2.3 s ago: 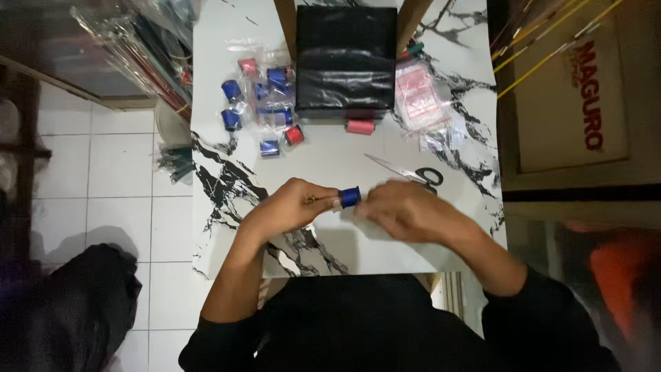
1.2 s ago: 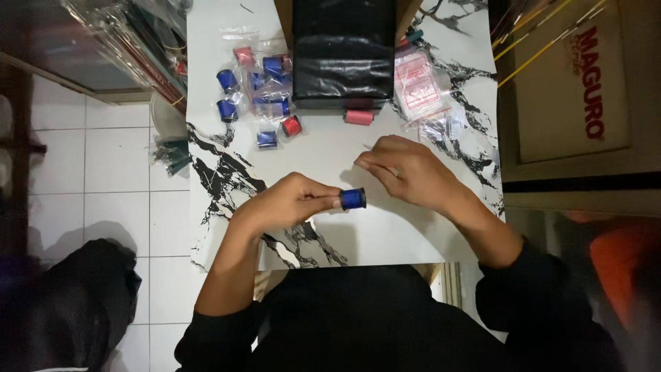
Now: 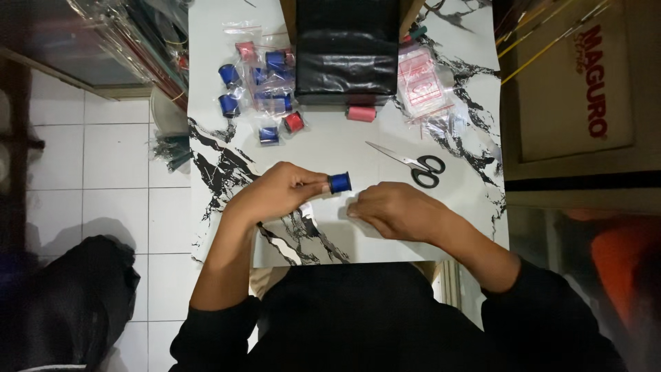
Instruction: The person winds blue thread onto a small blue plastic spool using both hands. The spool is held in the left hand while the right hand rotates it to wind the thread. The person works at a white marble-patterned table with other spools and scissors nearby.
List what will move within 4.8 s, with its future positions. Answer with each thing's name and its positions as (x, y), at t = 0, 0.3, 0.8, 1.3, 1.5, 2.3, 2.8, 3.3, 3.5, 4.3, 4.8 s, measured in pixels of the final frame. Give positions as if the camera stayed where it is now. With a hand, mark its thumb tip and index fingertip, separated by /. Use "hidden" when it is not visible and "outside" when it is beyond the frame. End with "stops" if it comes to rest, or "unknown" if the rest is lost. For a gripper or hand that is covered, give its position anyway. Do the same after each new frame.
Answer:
small spool of blue thread: (340, 183) (351, 192) (349, 185) (342, 176) (346, 203) (336, 171) (336, 170) (344, 170) (351, 192) (332, 171) (339, 189)
left hand: (324, 188)/(331, 185) (331, 196)/(342, 191) (330, 193)/(340, 186) (321, 187)/(329, 185) (325, 207)/(333, 204) (318, 181)/(325, 177) (319, 181)/(328, 179) (326, 177)/(338, 167) (329, 200)/(341, 192) (317, 180)/(324, 174) (321, 199)/(328, 193)
right hand: (359, 213)/(356, 218) (374, 182)/(363, 180) (373, 186)/(364, 183) (361, 207)/(351, 211) (371, 192)/(354, 193) (353, 214)/(347, 219) (349, 216)/(351, 222) (360, 201)/(346, 207) (379, 175)/(353, 169) (356, 203)/(358, 211) (370, 195)/(361, 203)

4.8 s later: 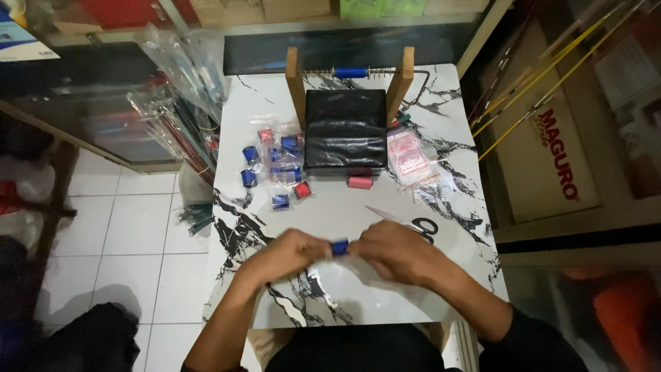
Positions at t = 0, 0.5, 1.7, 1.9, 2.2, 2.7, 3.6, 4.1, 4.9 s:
small spool of blue thread: (340, 248) (346, 256) (334, 231) (349, 267) (331, 228) (329, 230) (328, 229) (328, 228) (345, 265)
left hand: (324, 258)/(330, 252) (330, 262)/(336, 261) (322, 244)/(331, 239) (329, 273)/(337, 270) (321, 238)/(328, 231) (321, 240)/(326, 231) (319, 240)/(325, 235) (318, 238)/(324, 232) (333, 268)/(345, 263)
right hand: (366, 252)/(358, 260) (365, 246)/(348, 246) (351, 263)/(344, 266) (360, 245)/(349, 247) (349, 262)/(349, 267) (348, 261)/(345, 266) (349, 260)/(347, 265) (348, 261)/(340, 266) (362, 232)/(350, 232)

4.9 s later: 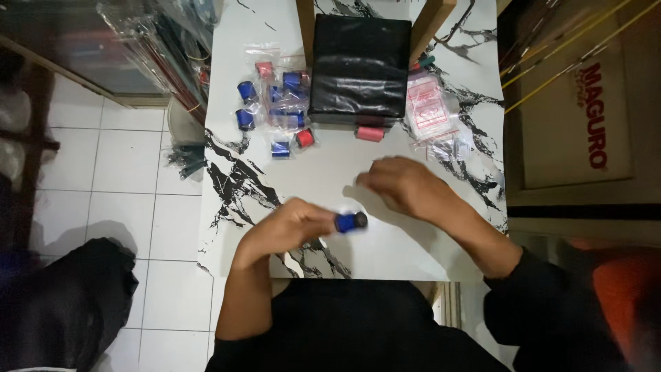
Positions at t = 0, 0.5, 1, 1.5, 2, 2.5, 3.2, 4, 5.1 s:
small spool of blue thread: (350, 222) (350, 200) (348, 188) (341, 182) (339, 177) (339, 177) (370, 235) (367, 190) (390, 220)
left hand: (338, 225)/(350, 220) (334, 212)/(345, 209) (330, 200)/(337, 197) (329, 194)/(336, 185) (329, 193)/(335, 187) (325, 191)/(332, 182) (352, 235)/(361, 232) (355, 197)/(358, 192) (378, 224)/(387, 218)
right hand: (372, 189)/(359, 188) (372, 197)/(364, 199) (366, 216)/(357, 219) (364, 221)/(357, 226) (367, 223)/(356, 223) (366, 220)/(359, 220) (387, 186)/(368, 184) (386, 219)/(382, 223) (405, 192)/(394, 190)

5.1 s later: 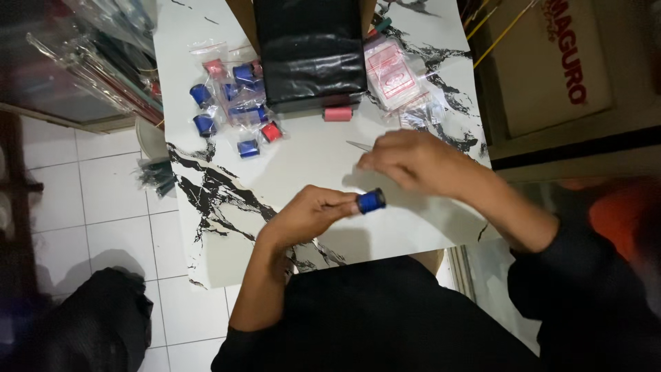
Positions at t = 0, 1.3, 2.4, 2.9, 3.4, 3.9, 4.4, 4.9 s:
small spool of blue thread: (371, 200) (351, 176) (364, 207) (358, 193) (357, 200) (351, 190) (336, 175) (324, 168)
left hand: (358, 208)/(368, 200) (338, 186)/(346, 179) (347, 216)/(356, 207) (341, 202)/(349, 193) (341, 211)/(350, 201) (333, 205)/(341, 195) (321, 195)/(329, 184) (314, 182)/(319, 173)
right hand: (378, 170)/(367, 170) (376, 198)/(373, 201) (378, 162)/(367, 160) (372, 163)/(365, 167) (368, 164)/(360, 167) (368, 177)/(354, 176) (365, 184)/(354, 184) (361, 191)/(357, 193)

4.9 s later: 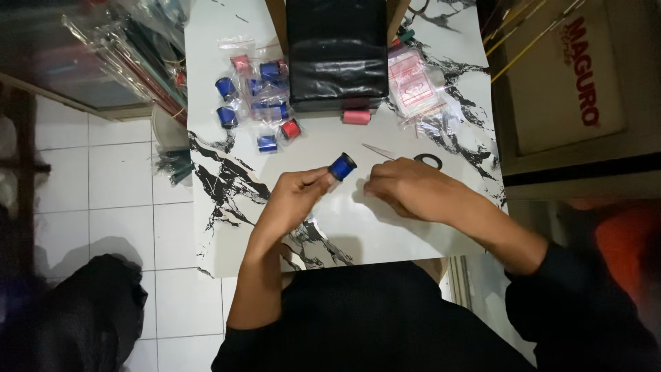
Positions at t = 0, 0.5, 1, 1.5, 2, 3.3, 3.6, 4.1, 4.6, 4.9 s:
small spool of blue thread: (342, 167) (342, 165) (340, 173) (349, 194) (346, 193) (429, 200) (418, 185) (409, 183) (403, 178) (409, 225)
left hand: (331, 180)/(336, 172) (332, 182)/(336, 166) (330, 185)/(336, 179) (334, 203)/(342, 193) (329, 207)/(339, 199) (414, 206)/(421, 199) (405, 192)/(412, 187) (393, 191)/(402, 186) (392, 185)/(397, 179) (392, 226)/(403, 220)
right hand: (377, 192)/(372, 194) (372, 194)/(367, 199) (365, 208)/(369, 211) (375, 206)/(372, 206) (367, 206)/(368, 210) (459, 202)/(446, 196) (439, 210)/(439, 217) (432, 217)/(417, 211) (431, 216)/(415, 207) (432, 185)/(417, 178)

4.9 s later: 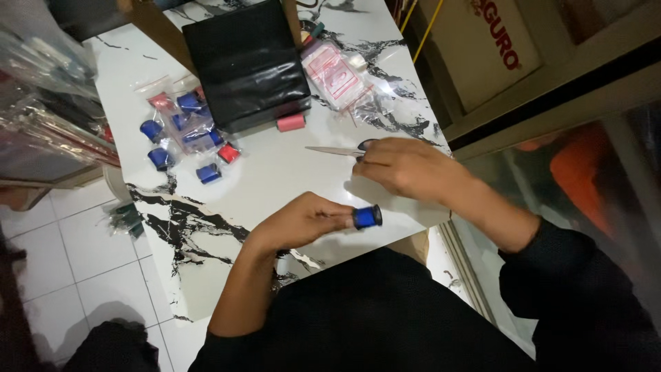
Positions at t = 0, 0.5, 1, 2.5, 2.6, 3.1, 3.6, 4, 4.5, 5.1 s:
small spool of blue thread: (367, 217) (326, 229) (302, 231) (276, 189) (272, 192) (286, 209) (299, 227) (279, 199) (291, 196) (300, 218)
left hand: (350, 222)/(360, 213) (309, 236)/(320, 227) (286, 243)/(297, 232) (260, 206)/(270, 198) (257, 211)/(266, 209) (267, 221)/(279, 220) (275, 232)/(287, 231) (262, 213)/(271, 205) (276, 206)/(285, 197) (283, 226)/(293, 219)
right hand: (374, 173)/(357, 171) (329, 185)/(319, 186) (288, 195)/(288, 203) (301, 210)/(305, 213) (301, 216)/(310, 219) (304, 204)/(293, 212) (305, 191)/(286, 200) (297, 220)/(293, 228) (307, 208)/(295, 216) (310, 181)/(292, 186)

